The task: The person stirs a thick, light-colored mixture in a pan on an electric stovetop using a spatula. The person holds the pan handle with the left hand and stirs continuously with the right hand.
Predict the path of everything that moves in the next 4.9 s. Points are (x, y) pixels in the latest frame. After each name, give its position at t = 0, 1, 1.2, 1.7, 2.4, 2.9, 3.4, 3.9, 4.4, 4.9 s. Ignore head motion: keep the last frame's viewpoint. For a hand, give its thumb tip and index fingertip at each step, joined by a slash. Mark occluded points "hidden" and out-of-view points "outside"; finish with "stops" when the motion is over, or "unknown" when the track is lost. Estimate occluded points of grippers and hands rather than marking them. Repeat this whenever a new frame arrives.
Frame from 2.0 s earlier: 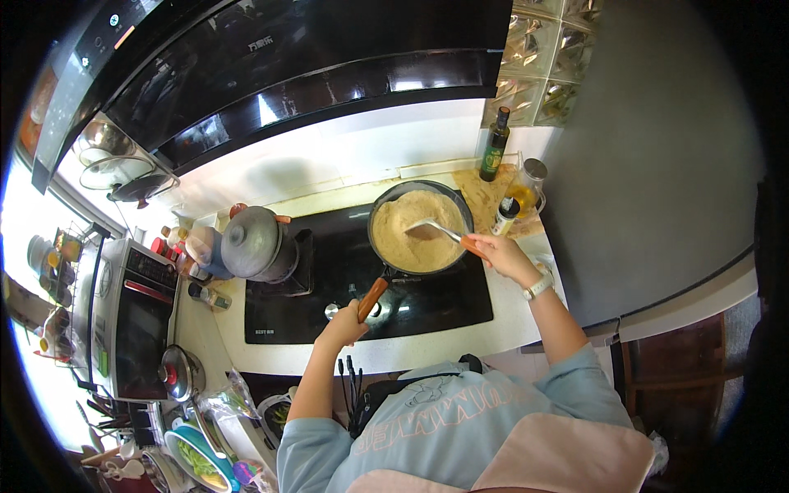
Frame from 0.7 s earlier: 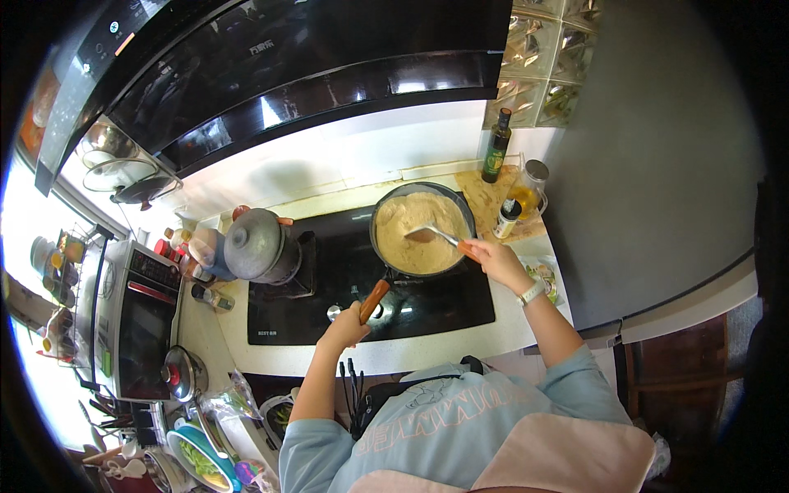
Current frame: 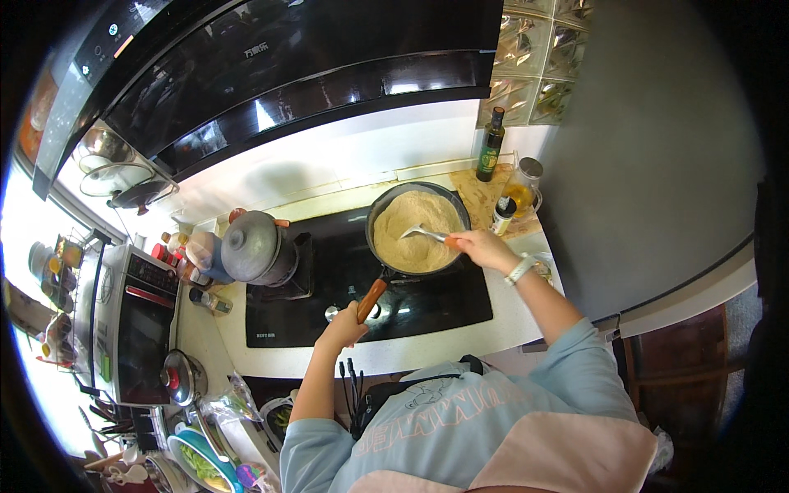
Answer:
metal spatula with wooden handle: (436, 235) (442, 217) (439, 214) (444, 205) (462, 208) (448, 239) (443, 233) (446, 208) (464, 210) (458, 246)
right hand: (456, 240)/(449, 237) (465, 222)/(459, 218) (459, 222)/(454, 218) (469, 220)/(457, 202) (473, 198)/(485, 198) (463, 231)/(463, 239) (462, 241)/(456, 232) (486, 210)/(468, 208) (476, 202)/(478, 200) (475, 240)/(478, 244)

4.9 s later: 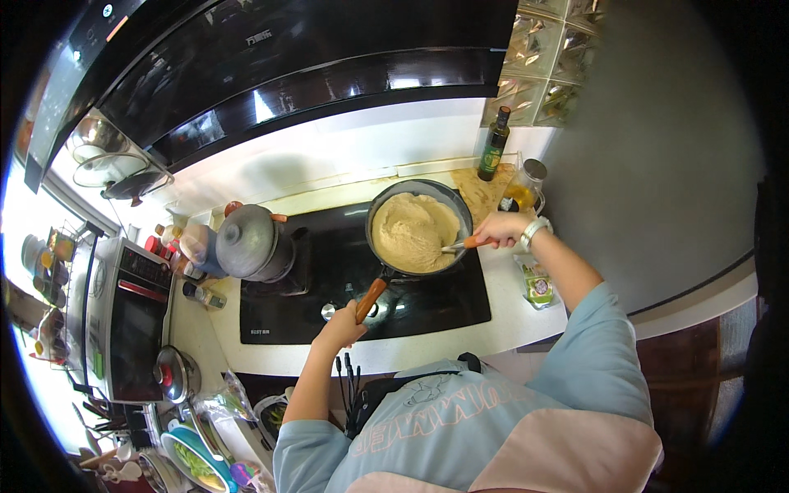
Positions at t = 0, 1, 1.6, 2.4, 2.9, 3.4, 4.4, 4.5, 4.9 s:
metal spatula with wooden handle: (459, 246) (448, 229) (437, 189) (445, 197) (472, 227) (455, 258) (450, 239) (451, 235) (449, 217)
right hand: (477, 241)/(479, 244) (465, 249)/(457, 234) (471, 199)/(453, 190) (468, 200)/(469, 199) (487, 219)/(500, 216) (469, 257)/(459, 252) (467, 248)/(457, 238) (469, 249)/(459, 235) (492, 221)/(471, 214)

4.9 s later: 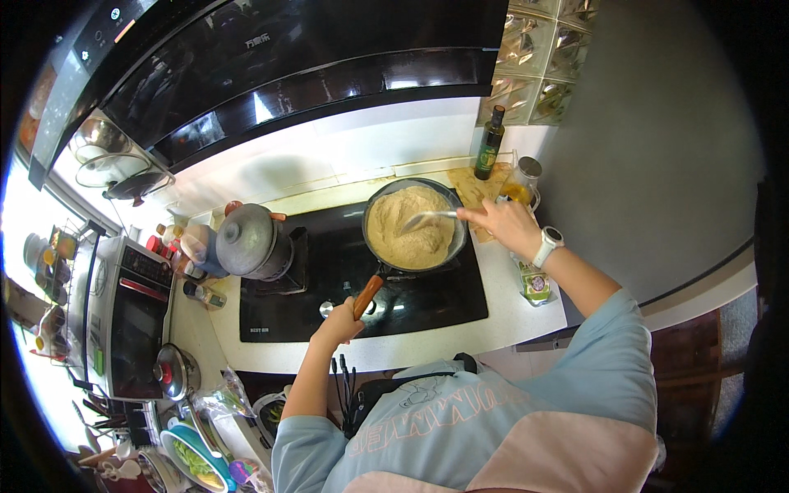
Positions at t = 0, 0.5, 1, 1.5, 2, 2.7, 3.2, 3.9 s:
metal spatula with wooden handle: (444, 214) (422, 222) (459, 247) (431, 220) (440, 211) (463, 238) (429, 254) (443, 240)
right hand: (487, 218)/(466, 211) (453, 226)/(437, 222) (490, 250)/(480, 244) (474, 232)/(448, 224) (468, 216)/(459, 210) (478, 221)/(484, 224) (440, 255)/(436, 255) (462, 250)/(459, 241)

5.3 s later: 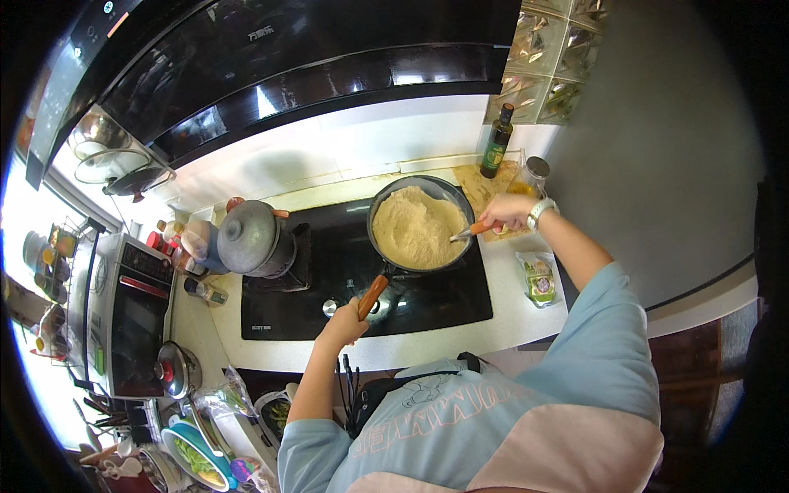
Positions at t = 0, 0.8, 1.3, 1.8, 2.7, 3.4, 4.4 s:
metal spatula with wooden handle: (466, 233) (452, 234) (458, 206) (420, 203) (445, 229) (442, 197) (446, 227)
right hand: (485, 224)/(480, 227) (475, 242)/(468, 229) (503, 213)/(476, 209) (451, 207)/(432, 203) (479, 243)/(463, 236) (466, 209)/(461, 206) (466, 228)/(459, 223)

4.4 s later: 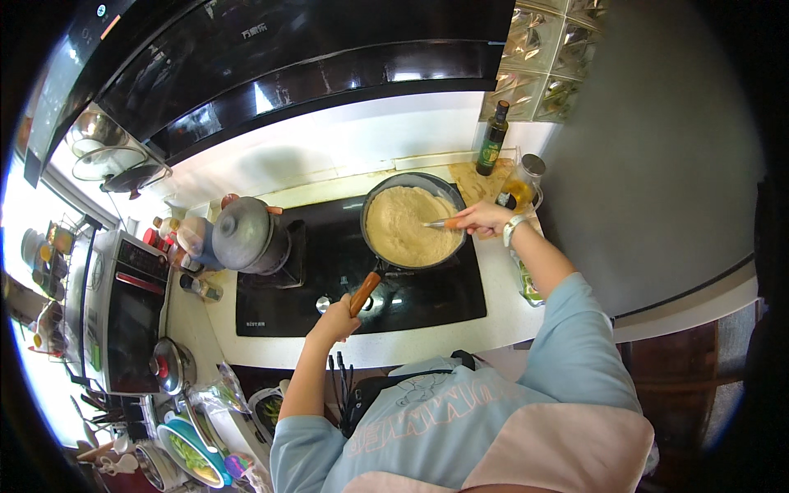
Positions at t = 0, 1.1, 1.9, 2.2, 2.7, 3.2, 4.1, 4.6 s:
metal spatula with wooden handle: (440, 224) (466, 206) (434, 239) (444, 222) (442, 189) (466, 224) (431, 249) (441, 234)
right hand: (460, 226)/(453, 220) (475, 199)/(482, 195) (446, 241)/(443, 237) (463, 236)/(455, 216) (474, 200)/(465, 194) (476, 211)/(486, 212) (442, 251)/(437, 243) (459, 243)/(455, 234)

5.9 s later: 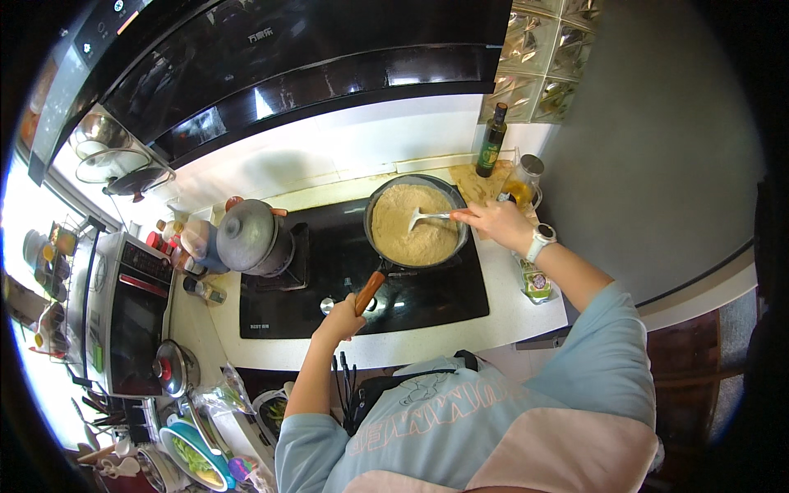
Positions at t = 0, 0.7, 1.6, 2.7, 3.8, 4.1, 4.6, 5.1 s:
metal spatula with wooden handle: (440, 216) (446, 240) (459, 225) (417, 221) (443, 222) (418, 196) (440, 224) (455, 242)
right hand: (479, 219)/(454, 214) (473, 260)/(463, 245) (494, 236)/(481, 232) (443, 236)/(431, 230) (471, 242)/(459, 229) (440, 216)/(431, 208) (467, 236)/(454, 227) (484, 255)/(471, 248)

